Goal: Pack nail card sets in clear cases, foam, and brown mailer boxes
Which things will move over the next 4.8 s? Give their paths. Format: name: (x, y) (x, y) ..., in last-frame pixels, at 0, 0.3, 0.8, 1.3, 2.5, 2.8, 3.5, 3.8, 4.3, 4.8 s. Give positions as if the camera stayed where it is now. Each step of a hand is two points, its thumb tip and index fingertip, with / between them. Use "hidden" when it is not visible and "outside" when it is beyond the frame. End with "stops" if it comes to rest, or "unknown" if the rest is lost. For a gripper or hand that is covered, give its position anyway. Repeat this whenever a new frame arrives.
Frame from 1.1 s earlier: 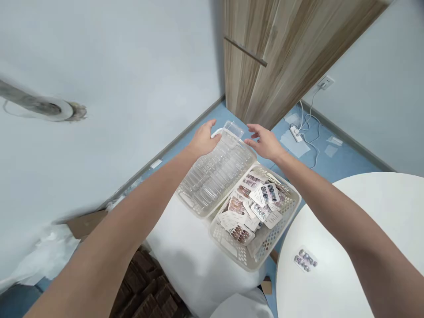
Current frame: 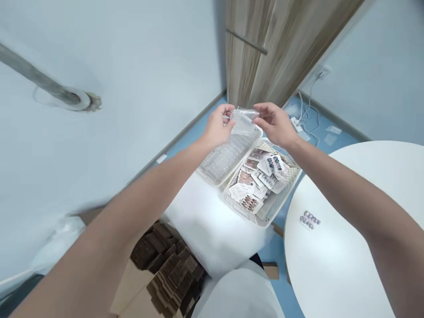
clear plastic hinged case: (243, 121) (271, 179) outside outside outside outside outside outside outside outside
left hand: (234, 121)/(234, 110) (257, 179)/(259, 159) outside outside outside outside outside outside outside (348, 317)/(349, 308)
right hand: (253, 121)/(252, 108) (293, 185)/(289, 162) outside outside outside outside outside outside outside outside/(393, 309)

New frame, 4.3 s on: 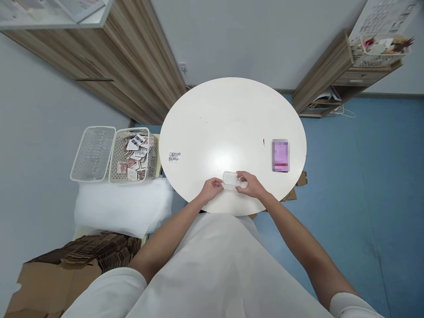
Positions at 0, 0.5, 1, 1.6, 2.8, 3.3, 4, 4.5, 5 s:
clear plastic hinged case: (231, 180) (231, 177) (229, 177) (229, 171) stops
white card of purple nails: (174, 156) (174, 156) (174, 156) (174, 156) (175, 157) (175, 157) (174, 158) (184, 168) (228, 179)
left hand: (224, 188)/(223, 184) (221, 191)/(221, 186) (221, 194)/(224, 186) (221, 186)/(221, 178) (171, 163)/(172, 150) (171, 163)/(173, 153) (171, 166)/(173, 152) (180, 175)/(183, 161) (223, 187)/(225, 173)
right hand: (238, 187)/(237, 179) (239, 167)/(237, 168) (237, 189)/(237, 182) (236, 184)/(236, 175) (179, 163)/(183, 152) (180, 164)/(181, 154) (180, 164)/(181, 153) (191, 177)/(192, 161) (234, 188)/(234, 174)

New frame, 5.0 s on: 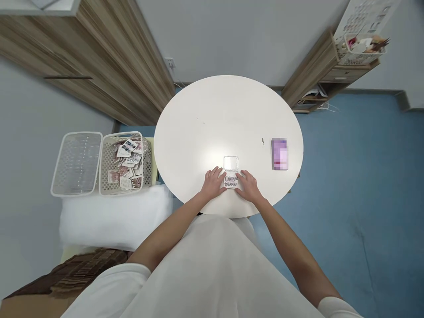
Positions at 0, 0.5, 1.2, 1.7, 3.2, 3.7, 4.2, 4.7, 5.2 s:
clear plastic hinged case: (231, 172) (231, 172) (231, 174) (228, 187) (212, 203) (214, 202) (224, 202) (233, 193) (210, 189)
white card of purple nails: (231, 181) (231, 179) (232, 179) (230, 194) (211, 205) (213, 203) (224, 204) (233, 194) (210, 190)
left hand: (226, 189)/(227, 175) (225, 187)/(226, 172) (227, 184)/(223, 177) (224, 191)/(220, 191) (203, 200)/(207, 196) (203, 196)/(209, 194) (219, 210)/(213, 215) (226, 199)/(225, 188) (207, 199)/(202, 182)
right hand: (237, 189)/(236, 175) (237, 186)/(235, 172) (238, 183)/(237, 174) (237, 194)/(236, 185) (226, 201)/(220, 191) (223, 202)/(224, 192) (232, 207)/(233, 192) (241, 198)/(243, 181) (219, 198)/(219, 177)

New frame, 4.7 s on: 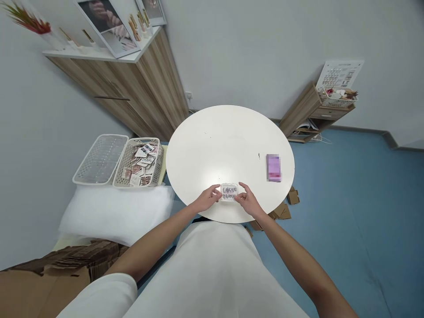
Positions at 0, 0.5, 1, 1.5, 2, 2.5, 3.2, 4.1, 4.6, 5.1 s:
clear plastic hinged case: (229, 192) (210, 187) (183, 173) (176, 161) stops
white card of purple nails: (229, 193) (210, 187) (183, 173) (176, 161) stops
left hand: (222, 195)/(222, 188) (205, 196)/(203, 181) (179, 180)/(178, 172) (174, 168)/(172, 160) (176, 169)/(172, 159) (176, 178)/(168, 167) (142, 228)/(136, 220) (123, 212)/(124, 210) (116, 214)/(121, 213) (111, 215)/(119, 213)
right hand: (235, 197)/(238, 184) (217, 197)/(219, 178) (188, 181)/(191, 167) (181, 169)/(185, 157) (182, 167)/(185, 155) (181, 175)/(191, 158) (163, 212)/(159, 203) (128, 215)/(128, 201) (126, 221)/(117, 217) (116, 212)/(112, 210)

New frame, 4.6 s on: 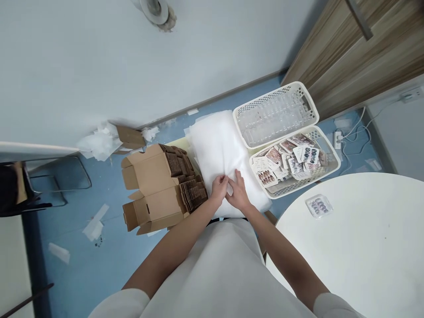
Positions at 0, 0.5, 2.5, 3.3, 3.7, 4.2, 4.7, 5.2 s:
clear plastic hinged case: (319, 207) (319, 207) (319, 207) (319, 207) (319, 207) (319, 207) (316, 204) (323, 232)
white card of purple nails: (319, 207) (319, 207) (319, 207) (319, 207) (319, 207) (319, 207) (321, 220) (323, 233)
white foam sheet: (224, 162) (223, 166) (316, 283) (328, 284) stops
left hand: (227, 177)/(228, 178) (226, 178)/(228, 178) (311, 261)/(313, 248) (305, 278)/(318, 266) (306, 281)/(318, 267) (307, 222)/(308, 202) (302, 204)/(309, 196) (309, 230)/(317, 221)
right hand: (227, 192)/(225, 179) (231, 183)/(230, 175) (334, 309)/(355, 309) (339, 307)/(350, 300) (342, 312)/(353, 304) (322, 265)/(332, 258) (314, 224)/(322, 212) (320, 254)/(330, 241)

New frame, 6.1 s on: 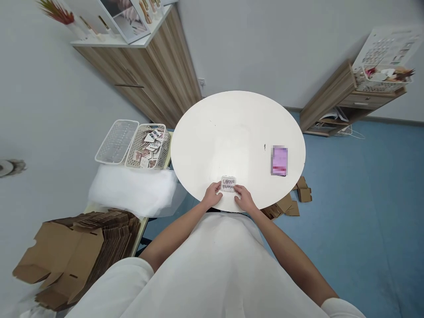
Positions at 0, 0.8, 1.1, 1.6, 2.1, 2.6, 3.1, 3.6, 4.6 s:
left hand: (219, 194)/(222, 181) (216, 198)/(218, 191) (211, 191)/(214, 192) (213, 180)/(214, 183) (215, 178)/(217, 177) (221, 190)/(223, 184) (221, 187)/(225, 181) (220, 190)/(220, 186) (215, 174)/(211, 177)
right hand: (237, 197)/(232, 186) (236, 194)/(235, 196) (233, 203)/(235, 195) (241, 186)/(241, 190) (239, 184)/(237, 181) (229, 190)/(230, 186) (227, 189)/(228, 182) (226, 189)/(228, 188) (235, 175)/(233, 177)

